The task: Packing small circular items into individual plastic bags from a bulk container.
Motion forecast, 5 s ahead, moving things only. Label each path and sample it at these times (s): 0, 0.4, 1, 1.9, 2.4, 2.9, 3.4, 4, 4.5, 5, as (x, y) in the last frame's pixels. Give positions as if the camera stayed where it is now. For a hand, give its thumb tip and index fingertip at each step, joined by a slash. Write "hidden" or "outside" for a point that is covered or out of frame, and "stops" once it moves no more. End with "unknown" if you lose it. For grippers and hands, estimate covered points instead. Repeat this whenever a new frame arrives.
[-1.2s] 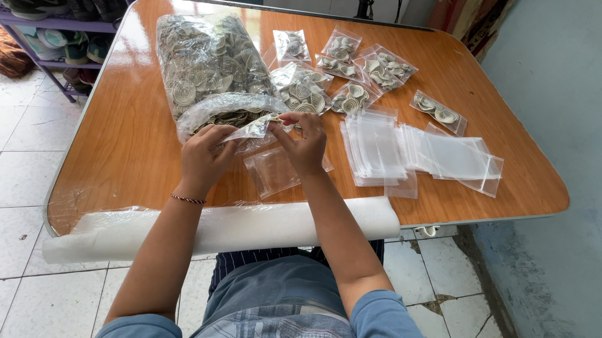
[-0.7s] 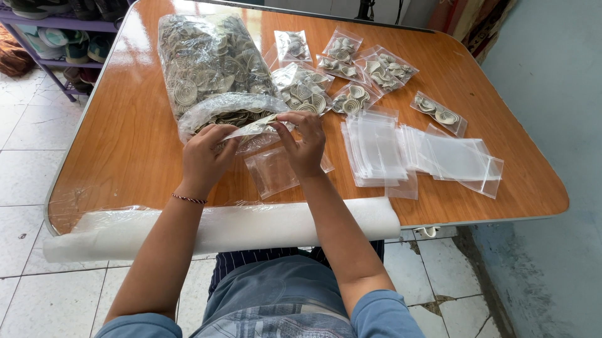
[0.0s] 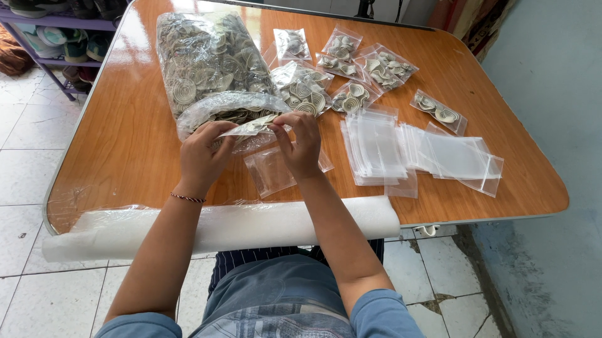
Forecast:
small clear zip bag of spiral crackers: (250, 128) (250, 127) (252, 127) (233, 129) (245, 121) (232, 109) (231, 92) (190, 79) (181, 75) (199, 93)
left hand: (235, 133)/(235, 127) (235, 132)/(237, 127) (236, 133)/(238, 127) (234, 127)/(226, 118) (253, 146)/(245, 120) (239, 134)/(232, 129) (250, 144)/(234, 117) (227, 124)/(208, 117) (218, 121)/(202, 113) (223, 130)/(208, 115)
right hand: (270, 126)/(276, 123) (269, 124)/(273, 120) (255, 135)/(261, 123) (269, 125)/(267, 112) (269, 121)/(266, 120) (242, 157)/(245, 133) (247, 141)/(251, 127) (272, 123)/(268, 120) (243, 142)/(242, 134) (243, 146)/(242, 138)

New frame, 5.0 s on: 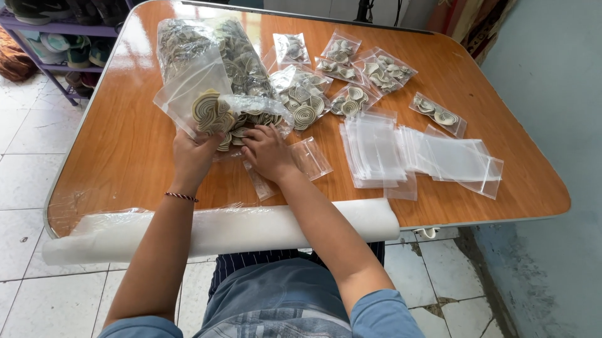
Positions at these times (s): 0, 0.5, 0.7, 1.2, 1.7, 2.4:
small clear zip bag of spiral crackers: (199, 98) (205, 105) (210, 104) (224, 114) (239, 127) (244, 130)
round spiral cracker: hidden (257, 122) (258, 123) (274, 124) (291, 127) (295, 127)
left hand: (223, 134)/(208, 120) (221, 136)/(210, 123) (219, 139)/(209, 126) (219, 142)/(214, 130) (218, 146)/(223, 126) (218, 148)/(225, 128)
right hand: (243, 149)/(242, 142) (265, 130)/(265, 111) (267, 125)/(262, 118) (277, 124)/(282, 120) (297, 126)/(296, 126) (298, 128)/(298, 124)

